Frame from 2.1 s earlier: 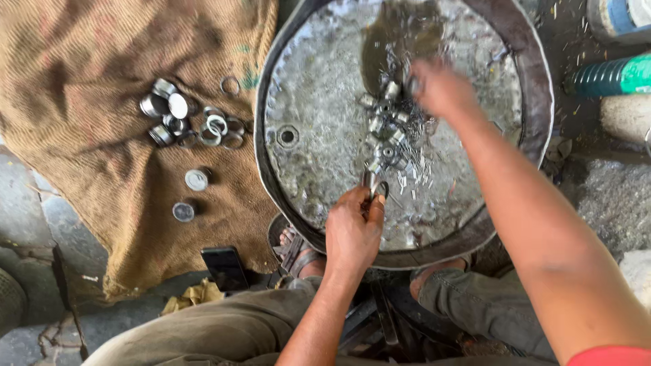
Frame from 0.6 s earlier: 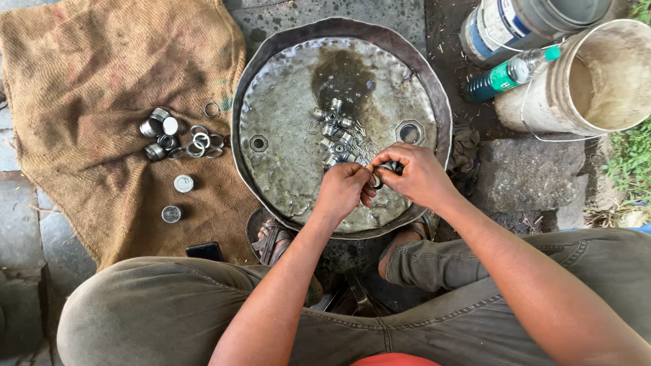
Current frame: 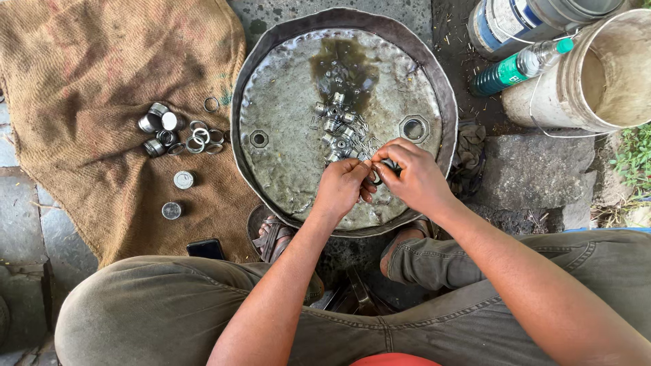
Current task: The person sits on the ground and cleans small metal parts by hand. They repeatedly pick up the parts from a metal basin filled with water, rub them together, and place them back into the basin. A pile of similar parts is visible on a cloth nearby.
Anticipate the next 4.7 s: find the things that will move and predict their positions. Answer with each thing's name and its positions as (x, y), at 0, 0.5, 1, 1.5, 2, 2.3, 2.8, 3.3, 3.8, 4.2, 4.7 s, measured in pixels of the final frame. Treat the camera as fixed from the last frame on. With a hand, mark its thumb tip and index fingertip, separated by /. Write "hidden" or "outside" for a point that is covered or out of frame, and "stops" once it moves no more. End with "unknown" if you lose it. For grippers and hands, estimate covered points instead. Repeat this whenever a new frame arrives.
thin metal ring: (374, 176) (375, 182) (371, 166) (372, 161) (370, 163) (372, 166) (370, 166) (372, 168) (363, 162) (369, 165) (371, 166)
small grey rag: (390, 167) (395, 165) (389, 186) (389, 184) (387, 187) hidden hidden hidden (396, 183) (385, 163) (378, 174)
left hand: (367, 163)/(372, 179) (371, 171)/(371, 187) (372, 165)/(369, 173) (374, 168)/(372, 167) (372, 167)/(371, 167) (374, 170)/(367, 166) (371, 171)/(366, 167) (370, 172)/(366, 166) (356, 158)/(360, 162) (363, 163)/(367, 166) (370, 166)/(370, 163)
right hand: (377, 166)/(378, 161) (380, 168)/(377, 158) (379, 163)/(371, 158) (380, 161)/(373, 154) (381, 164)/(375, 158) (379, 165)/(377, 157) (378, 166)/(375, 158) (379, 168)/(377, 161) (387, 157)/(383, 151) (382, 160)/(383, 147) (378, 172)/(372, 164)

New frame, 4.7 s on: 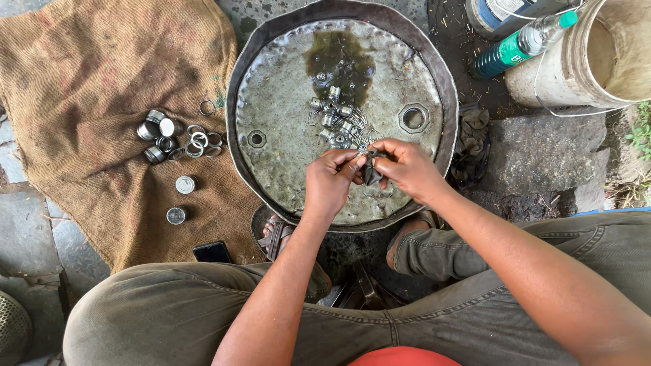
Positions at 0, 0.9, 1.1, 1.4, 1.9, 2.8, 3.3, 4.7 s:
small grey rag: (373, 167) (376, 165) (370, 167) (375, 165) (375, 171) (391, 156) (387, 159) (382, 168)
left hand: (365, 158)/(364, 156) (353, 163)/(357, 156) (360, 161)/(360, 155) (355, 164)/(355, 159) (361, 167)/(358, 164) (362, 159)/(357, 164) (368, 166)/(362, 171) (366, 162)/(361, 160)
right hand: (373, 164)/(367, 156) (379, 164)/(371, 151) (374, 158)/(365, 150) (378, 166)/(371, 156) (381, 167)/(372, 157) (381, 156)/(380, 146) (375, 159)/(378, 151) (378, 159)/(375, 154)

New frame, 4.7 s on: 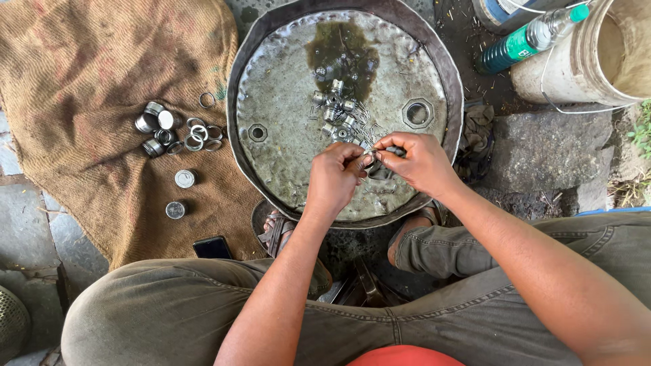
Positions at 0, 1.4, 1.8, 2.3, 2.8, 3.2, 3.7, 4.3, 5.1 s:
thin metal ring: (369, 160) (368, 159) (370, 153) (370, 153) (360, 146) (362, 157) (388, 150) hidden hidden
small grey rag: (384, 166) (380, 169) (380, 171) (382, 170) (386, 188) (376, 199) (376, 199) (376, 199) (387, 139)
left hand: (368, 159)/(364, 157) (363, 162)/(359, 158) (369, 157)/(364, 152) (368, 157)/(365, 157) (352, 147)/(351, 149) (362, 154)/(358, 154) (359, 171)/(354, 173) (346, 184)/(344, 184) (356, 187)/(341, 186)
right hand: (381, 157)/(378, 151) (380, 163)/(378, 156) (375, 157)/(369, 155) (378, 157)/(372, 157) (378, 189)/(376, 181) (372, 158)/(367, 154) (390, 149)/(395, 142) (308, 147)/(309, 136) (386, 145)/(383, 137)

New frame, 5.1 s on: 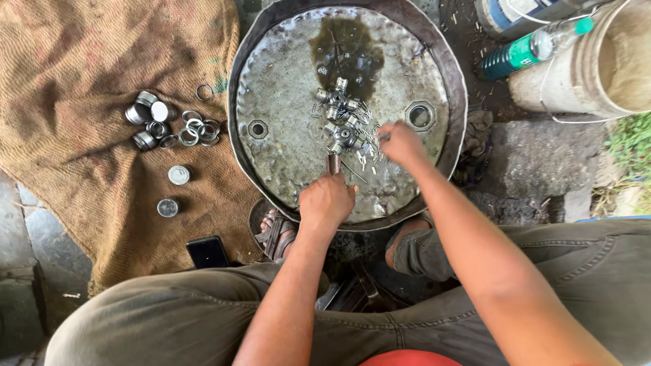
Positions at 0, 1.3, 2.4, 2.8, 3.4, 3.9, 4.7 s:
small grey rag: (384, 137) (367, 101) (405, 56) (425, 59) stops
dark steel universal joint cross: (338, 100) (338, 100) (338, 100) (338, 100) (338, 100) (377, 55) (339, 131)
reddish-brown sandpaper strip: (334, 164) (334, 164) (334, 164) (334, 164) (344, 150) (389, 142) (389, 142)
left hand: (354, 188)/(338, 186) (351, 181)/(338, 179) (354, 179)/(341, 181) (355, 177)/(343, 177) (355, 175)/(341, 175) (355, 178)/(342, 176) (342, 142)/(332, 137)
right hand: (384, 143)/(380, 135) (357, 109)/(364, 102) (397, 65)/(400, 50) (339, 97)/(331, 75) (339, 151)/(348, 138) (394, 70)/(383, 47) (352, 151)/(337, 120)

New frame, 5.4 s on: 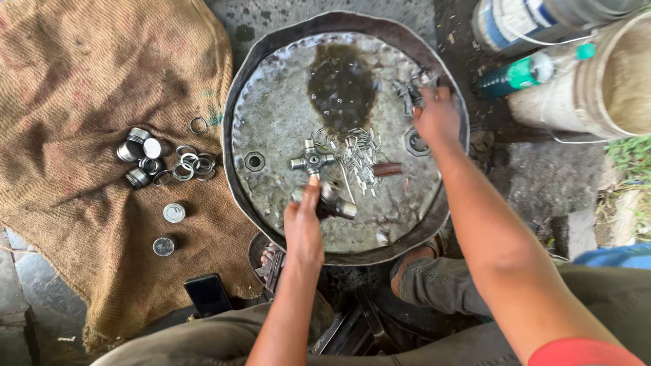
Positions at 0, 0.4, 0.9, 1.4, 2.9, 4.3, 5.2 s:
small grey rag: (417, 89) (364, 82) (346, 80) (360, 166) (384, 198) (392, 219) (393, 214)
dark steel universal joint cross: (328, 203) (333, 206) (332, 210) (333, 194) (351, 189) (364, 203) (365, 191)
left hand: (313, 187)/(307, 199) (323, 185)/(329, 195) (320, 185)/(326, 204) (318, 176)/(312, 180) (334, 174)/(345, 179) (352, 181)/(342, 166) (349, 177)/(338, 172)
right hand: (415, 112)/(422, 89) (367, 87)/(366, 68) (356, 102)/(340, 77) (365, 159)/(361, 145) (388, 209)/(390, 195) (381, 222)/(384, 206) (381, 218)/(387, 207)

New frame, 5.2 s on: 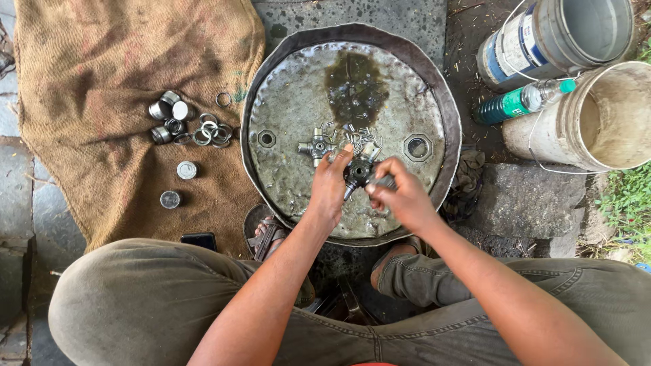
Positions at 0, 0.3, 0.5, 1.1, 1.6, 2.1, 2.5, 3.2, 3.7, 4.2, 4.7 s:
small grey rag: (382, 183) (385, 181) (378, 186) (380, 181) (383, 183) (384, 180) (412, 145) (380, 196) (377, 173) (374, 190) (381, 193)
dark steel universal joint cross: (360, 171) (359, 170) (357, 172) (354, 175) (353, 178) (359, 179) (366, 183) (368, 200) (366, 192) (356, 188) (360, 197)
left hand: (349, 149)/(339, 152) (348, 147)/(342, 149) (347, 151)/(340, 152) (342, 156)/(351, 157) (339, 163)/(356, 176) (343, 167)/(363, 177) (349, 160)/(353, 168) (377, 169)/(359, 169) (364, 162)/(358, 176) (359, 153)/(350, 171) (373, 167)/(359, 168)
right hand: (371, 187)/(377, 178) (374, 184)/(382, 175) (371, 192)/(378, 181) (367, 184)/(375, 178) (376, 189)/(376, 176) (377, 187)/(381, 180) (404, 143)/(400, 137) (379, 178)/(375, 193) (381, 172)/(374, 174) (375, 202)/(371, 162) (377, 217)/(373, 171)

